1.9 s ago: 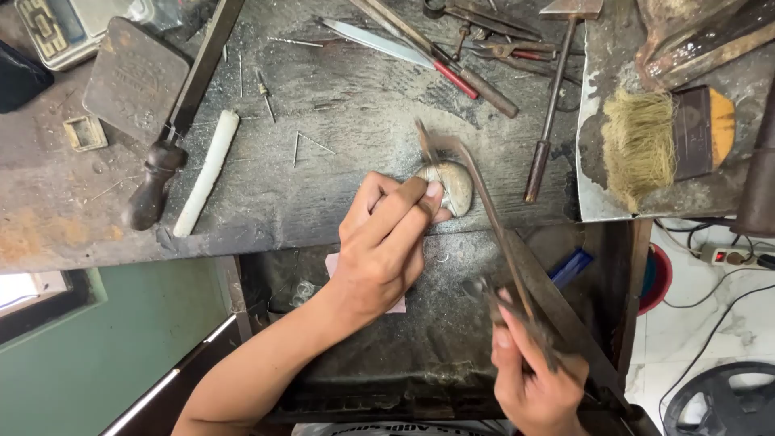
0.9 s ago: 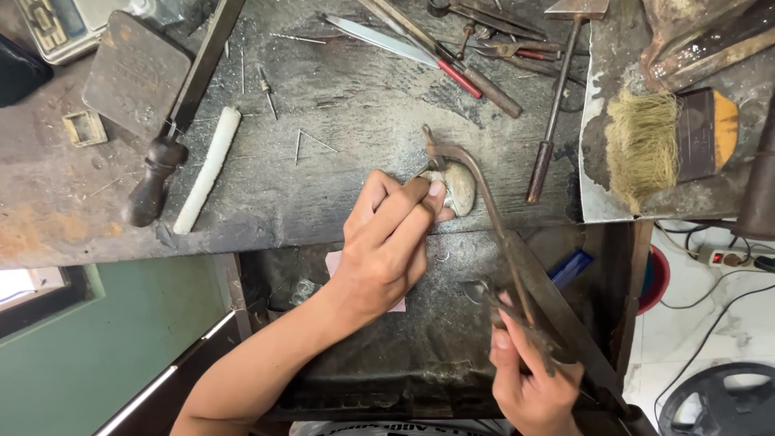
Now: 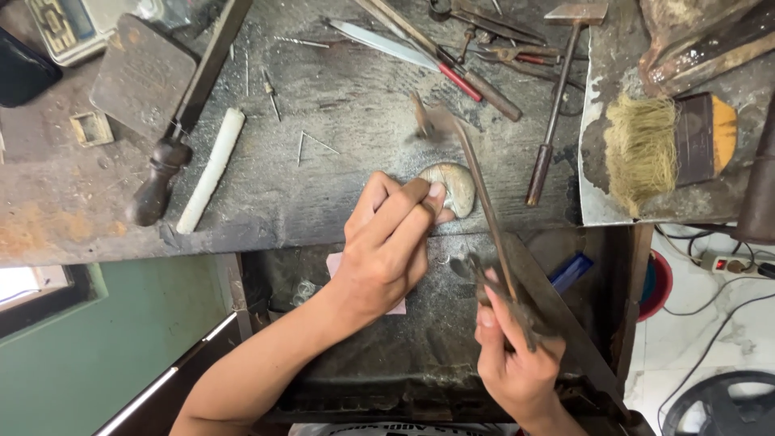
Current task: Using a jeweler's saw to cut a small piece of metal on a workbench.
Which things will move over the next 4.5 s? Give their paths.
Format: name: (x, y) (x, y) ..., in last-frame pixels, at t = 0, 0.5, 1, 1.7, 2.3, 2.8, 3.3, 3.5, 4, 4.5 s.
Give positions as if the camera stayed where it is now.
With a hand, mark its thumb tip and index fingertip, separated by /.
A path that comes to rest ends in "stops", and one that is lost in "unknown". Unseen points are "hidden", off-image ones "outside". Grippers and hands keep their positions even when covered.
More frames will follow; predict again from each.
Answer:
rusty jeweler's saw with wooden handle: (492, 222) (506, 253) (493, 220) (492, 218) (506, 246) (494, 225) (499, 246) (543, 265) (615, 219) (607, 216)
left hand: (441, 204)/(437, 203) (429, 208)/(438, 198) (429, 210)/(438, 198) (433, 209)/(437, 199) (431, 208)/(441, 195) (431, 208)/(441, 195) (430, 209)/(440, 198) (430, 210)/(437, 198) (441, 204)/(433, 188) (439, 204)/(428, 190)
right hand: (483, 313)/(487, 287) (499, 326)/(498, 309) (489, 311)/(490, 287) (492, 309)/(492, 286) (500, 334)/(504, 308) (491, 317)/(492, 291) (503, 328)/(503, 306) (517, 346)/(515, 326) (535, 307)/(545, 283) (533, 305)/(542, 285)

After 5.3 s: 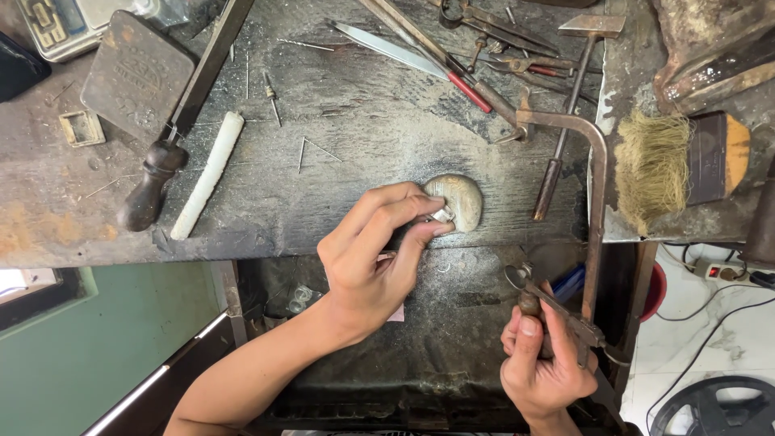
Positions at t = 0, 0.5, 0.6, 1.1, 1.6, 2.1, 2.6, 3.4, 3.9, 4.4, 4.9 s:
rusty jeweler's saw with wooden handle: (596, 234) (588, 233) (587, 233) (585, 230) (582, 230) (575, 230) (569, 231) (565, 233) (564, 233) (561, 237) (478, 247)
left hand: (441, 216)/(434, 203) (449, 219)/(431, 205) (451, 219)/(429, 205) (449, 217)/(430, 206) (447, 217)/(436, 208) (445, 218)/(440, 212) (442, 213)/(446, 210) (435, 214)/(435, 214) (432, 214)/(432, 207) (432, 214)/(435, 210) (439, 217)/(436, 219)
right hand: (531, 320)/(538, 299) (529, 319)/(535, 297) (529, 319)/(534, 296) (528, 317)/(534, 296) (527, 318)/(532, 297) (526, 317)/(529, 297) (523, 316)/(527, 297) (523, 319)/(526, 296) (522, 318)/(525, 296) (523, 322)/(529, 300) (488, 331)/(499, 315)

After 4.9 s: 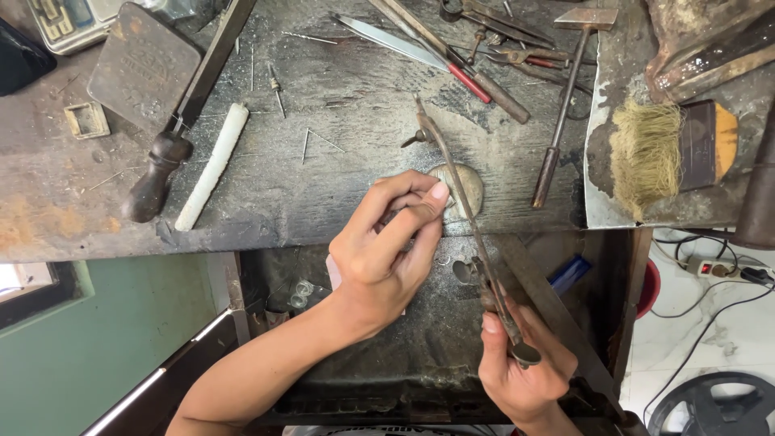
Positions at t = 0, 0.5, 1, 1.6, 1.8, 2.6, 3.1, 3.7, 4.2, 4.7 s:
rusty jeweler's saw with wooden handle: (477, 236) (474, 229) (473, 234) (492, 248) (482, 240) (469, 227) (486, 256) (469, 234) (491, 260) (465, 214)
left hand: (440, 202)/(438, 203) (437, 193)/(430, 207) (432, 188)/(428, 207) (434, 187)/(429, 204) (435, 190)/(430, 209) (436, 191)/(434, 207) stops
right hand: (488, 317)/(499, 303) (483, 313)/(491, 298) (479, 318)/(494, 306) (499, 335)/(501, 316) (490, 325)/(495, 312) (480, 313)/(489, 297) (499, 350)/(502, 337) (481, 322)/(489, 294) (502, 357)/(501, 328) (481, 306)/(487, 285)

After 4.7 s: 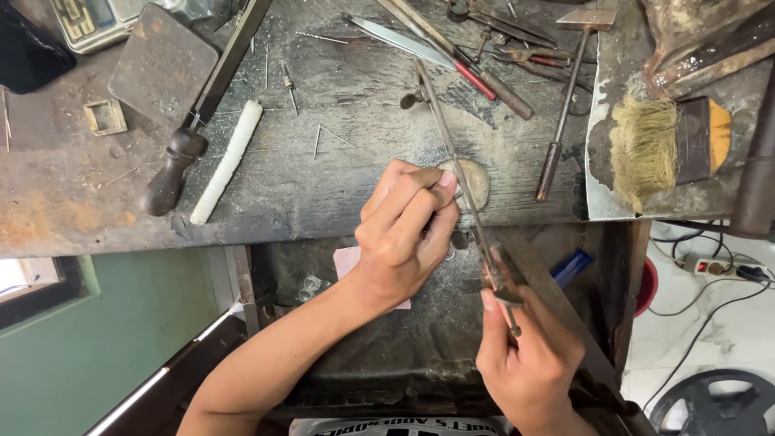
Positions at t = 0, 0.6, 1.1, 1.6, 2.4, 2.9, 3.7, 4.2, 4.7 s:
rusty jeweler's saw with wooden handle: (471, 206) (488, 238) (473, 211) (495, 260) (477, 209) (560, 196) (536, 176) (537, 176) (599, 183)
left hand: (451, 182)/(443, 201) (449, 181)/(445, 200) (449, 183)/(441, 202) (448, 181)/(443, 203) (450, 184)/(442, 205) (447, 184)/(443, 201) (448, 184)/(445, 192) (445, 184)/(445, 189) (447, 196)/(447, 185)
right hand: (488, 294)/(492, 274) (503, 329)/(500, 310) (490, 304)/(493, 282) (518, 343)/(507, 324) (490, 300)/(490, 275) (515, 310)/(511, 278) (496, 298)/(494, 258) (497, 300)/(498, 259) (529, 329)/(541, 274)

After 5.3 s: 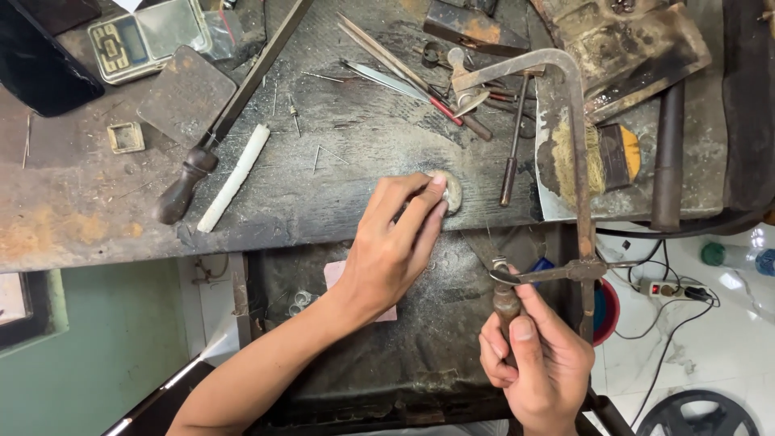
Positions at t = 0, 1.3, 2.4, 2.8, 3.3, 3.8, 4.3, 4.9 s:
rusty jeweler's saw with wooden handle: (581, 188) (582, 194) (613, 201) (609, 202) (607, 203) (601, 199) (519, 211) (409, 231)
left hand: (443, 207)/(441, 181) (466, 260)/(483, 219) (479, 256)/(508, 265) (477, 252)/(506, 273) (477, 258)/(506, 275) (480, 266)/(503, 264) (487, 283)/(506, 254) (472, 269)/(437, 231)
right hand: (515, 327)/(525, 278) (516, 347)/(516, 289) (523, 367)/(523, 305) (523, 376)/(519, 317) (524, 376)/(515, 315) (521, 364)/(511, 296) (514, 357)/(481, 308) (535, 345)/(498, 357)

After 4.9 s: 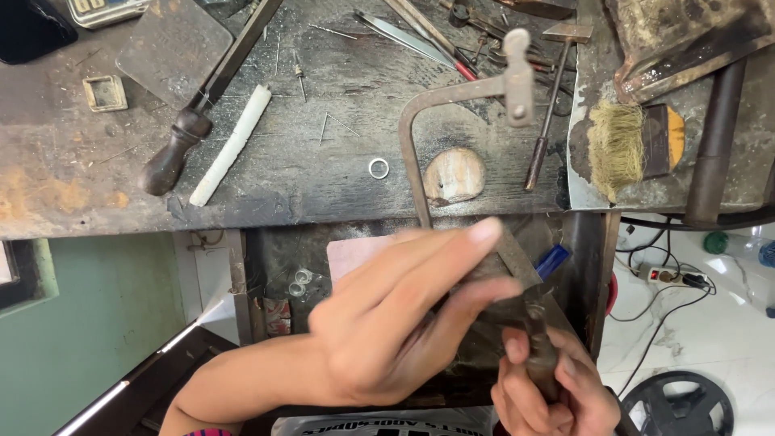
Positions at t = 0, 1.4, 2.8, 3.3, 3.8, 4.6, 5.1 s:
rusty jeweler's saw with wooden handle: (424, 218) (392, 225) (377, 327) (418, 311) (465, 336) (415, 272) (408, 321)
thin saw blade: hidden (511, 235) (402, 349) hidden hidden (437, 335) (481, 286)
left hand: (508, 276)/(475, 234) (435, 222)/(490, 174) (352, 390)/(441, 305) (430, 362)/(491, 276) (478, 341)/(510, 332) (427, 265)/(448, 245) (404, 290)/(406, 270)
right hand: (558, 352)/(514, 359) (546, 351)/(513, 361) (476, 351)/(472, 381) (416, 361)/(408, 364) (407, 392)/(404, 421) (479, 300)/(465, 293) (466, 306)/(477, 270)

